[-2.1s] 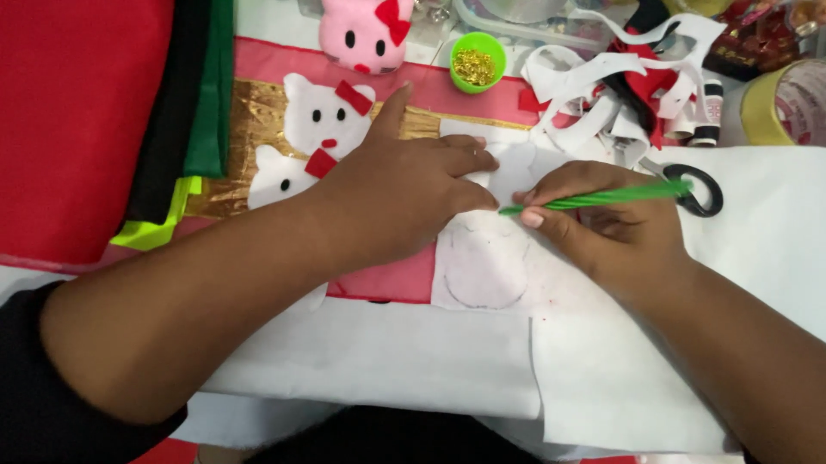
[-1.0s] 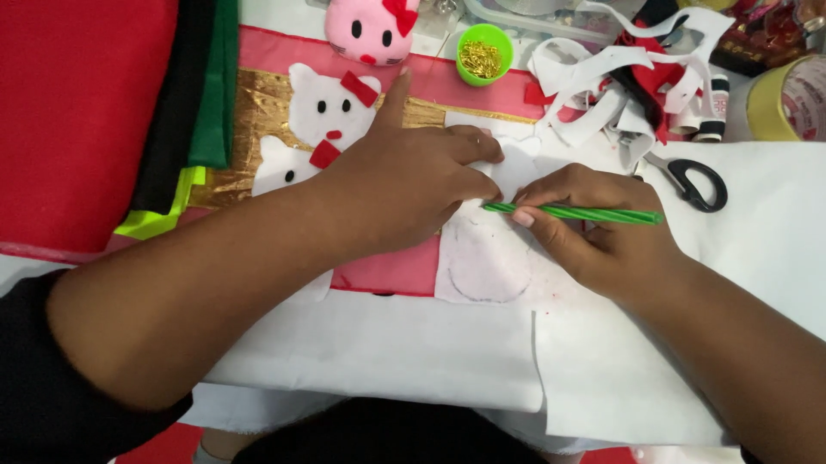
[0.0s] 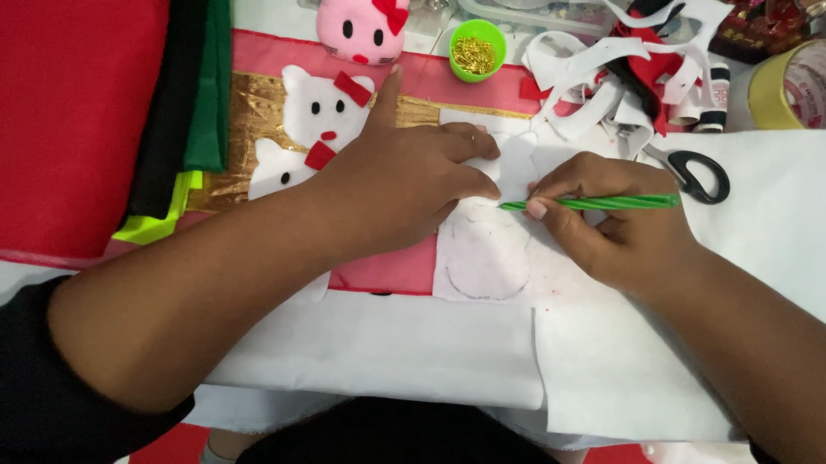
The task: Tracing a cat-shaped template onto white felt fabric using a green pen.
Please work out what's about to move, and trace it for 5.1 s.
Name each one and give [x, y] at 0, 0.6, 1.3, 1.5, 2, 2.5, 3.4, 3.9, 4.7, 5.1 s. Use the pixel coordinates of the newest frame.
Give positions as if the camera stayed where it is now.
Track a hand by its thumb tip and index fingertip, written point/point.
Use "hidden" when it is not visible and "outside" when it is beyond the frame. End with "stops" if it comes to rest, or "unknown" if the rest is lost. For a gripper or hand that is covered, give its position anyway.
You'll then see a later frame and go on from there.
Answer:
green pen: [589, 204] [589, 202] [595, 197] [601, 194] [592, 200] [604, 192] [590, 201] [638, 169] [600, 197] [603, 193]
left hand: [453, 192]/[492, 203] [451, 193]/[489, 202] [437, 197]/[498, 205] [433, 196]/[500, 196] [433, 196]/[500, 194] [432, 197]/[500, 194] [441, 196]/[501, 194] [462, 206]/[501, 195] [453, 193]/[530, 190] [453, 197]/[523, 190]
right hand: [534, 207]/[531, 206] [534, 204]/[534, 202] [542, 199]/[544, 201] [547, 196]/[549, 198] [540, 203]/[544, 200] [554, 194]/[555, 197] [539, 204]/[540, 201] [580, 160]/[563, 183] [546, 190]/[550, 207] [548, 182]/[553, 204]

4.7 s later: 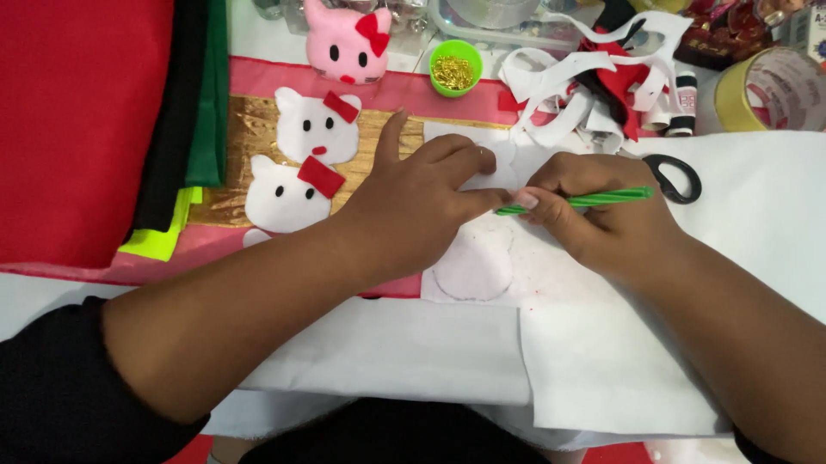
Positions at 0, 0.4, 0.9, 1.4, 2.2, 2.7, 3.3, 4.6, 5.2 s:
green pen: [574, 201] [577, 197] [583, 196] [587, 193] [585, 195] [595, 187] [629, 143] [595, 184] [598, 181]
right hand: [523, 196]/[529, 212] [525, 188]/[532, 209] [530, 185]/[538, 211] [535, 182]/[541, 208] [532, 184]/[543, 208] [543, 171]/[555, 210] [584, 114]/[566, 153] [542, 156]/[545, 188] [545, 151]/[552, 192]

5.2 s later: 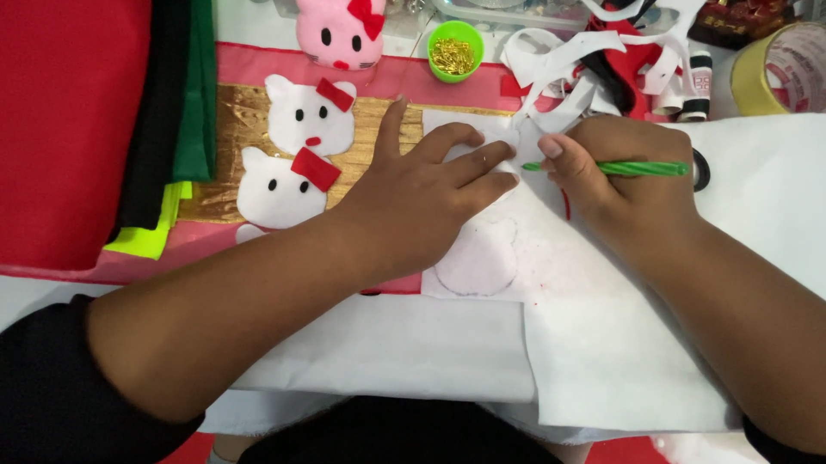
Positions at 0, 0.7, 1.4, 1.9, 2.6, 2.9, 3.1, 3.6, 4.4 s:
green pen: [605, 168] [598, 179] [639, 163] [650, 127] [607, 164] [597, 174] [596, 180] [597, 174] [605, 181]
right hand: [549, 137]/[557, 180] [541, 152]/[556, 195] [574, 126]/[572, 188] [603, 83]/[580, 143] [548, 135]/[556, 179] [541, 144]/[576, 201] [538, 149]/[581, 203] [544, 142]/[585, 201] [541, 162]/[554, 206]

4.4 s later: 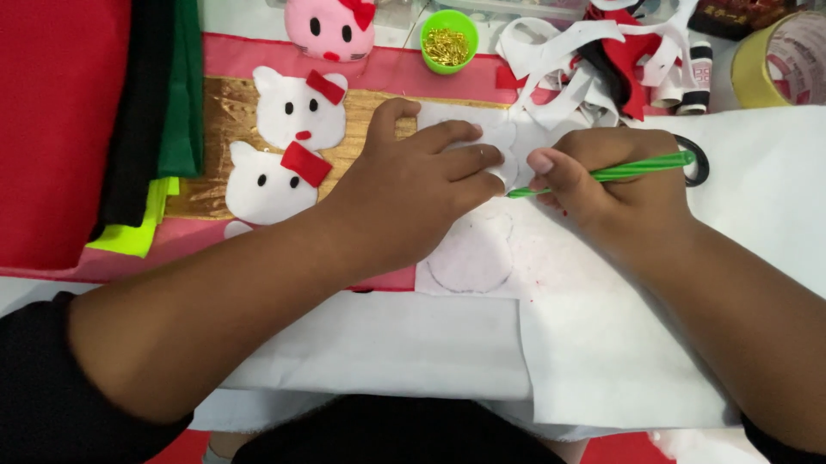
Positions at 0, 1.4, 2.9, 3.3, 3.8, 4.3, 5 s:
green pen: [601, 175] [606, 161] [633, 133] [632, 108] [596, 92] [582, 108] [590, 92]
left hand: [447, 180]/[489, 187] [445, 182]/[486, 192] [437, 181]/[486, 191] [429, 186]/[490, 184] [425, 190]/[472, 190] [424, 196]/[474, 192] [420, 198]/[471, 193]
right hand: [535, 156]/[549, 201] [542, 137]/[549, 187] [580, 92]/[564, 152] [569, 99]/[569, 90] [547, 93]/[538, 94] [543, 104]/[520, 96] [534, 96]/[528, 112]

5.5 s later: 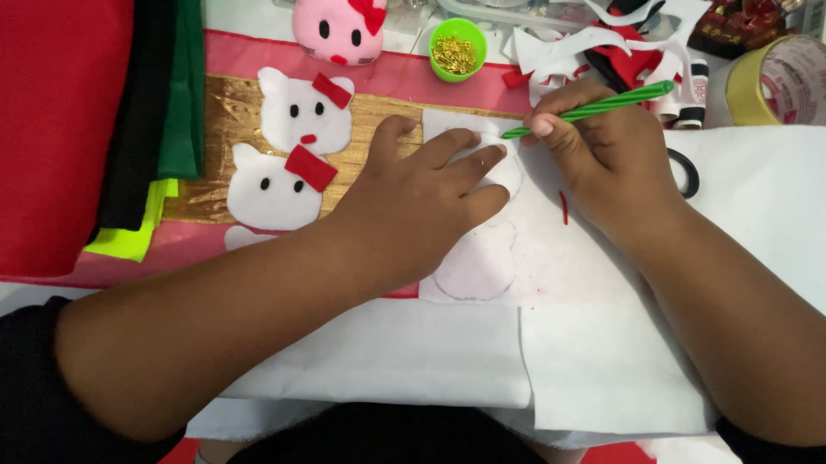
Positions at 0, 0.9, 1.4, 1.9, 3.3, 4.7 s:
green pen: [586, 111] [592, 109] [597, 111] [593, 119] [597, 119] [610, 138]
left hand: [425, 206]/[473, 202] [435, 197]/[481, 194] [458, 209]/[490, 193] stops
right hand: [539, 115]/[526, 130] [545, 112]/[533, 126] [547, 112]/[541, 135] [546, 115]/[543, 136] [548, 122]/[540, 154] [555, 139]/[551, 171]

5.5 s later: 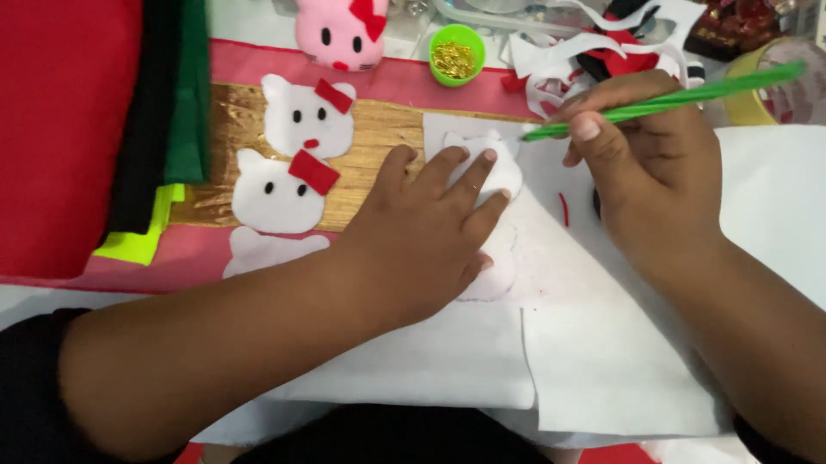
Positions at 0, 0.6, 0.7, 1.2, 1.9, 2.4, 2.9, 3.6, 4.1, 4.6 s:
green pen: [659, 103] [550, 105] [549, 105] [543, 118] [562, 116] [570, 113] [607, 82] [535, 114] [532, 124] [542, 115]
left hand: [485, 260]/[500, 192] [485, 265]/[501, 189] [487, 264]/[503, 189] [486, 264]/[503, 188] [484, 265]/[500, 192] [484, 264]/[500, 193] [485, 262]/[502, 190] [487, 280]/[503, 191] stops
right hand: [582, 114]/[579, 113] [489, 115]/[494, 119] [486, 115]/[492, 122] [489, 123]/[491, 125] [502, 119]/[511, 119] [516, 117]/[527, 116] [527, 86]/[537, 97] [477, 120]/[480, 122] [476, 127]/[480, 128] [482, 118]/[487, 127]

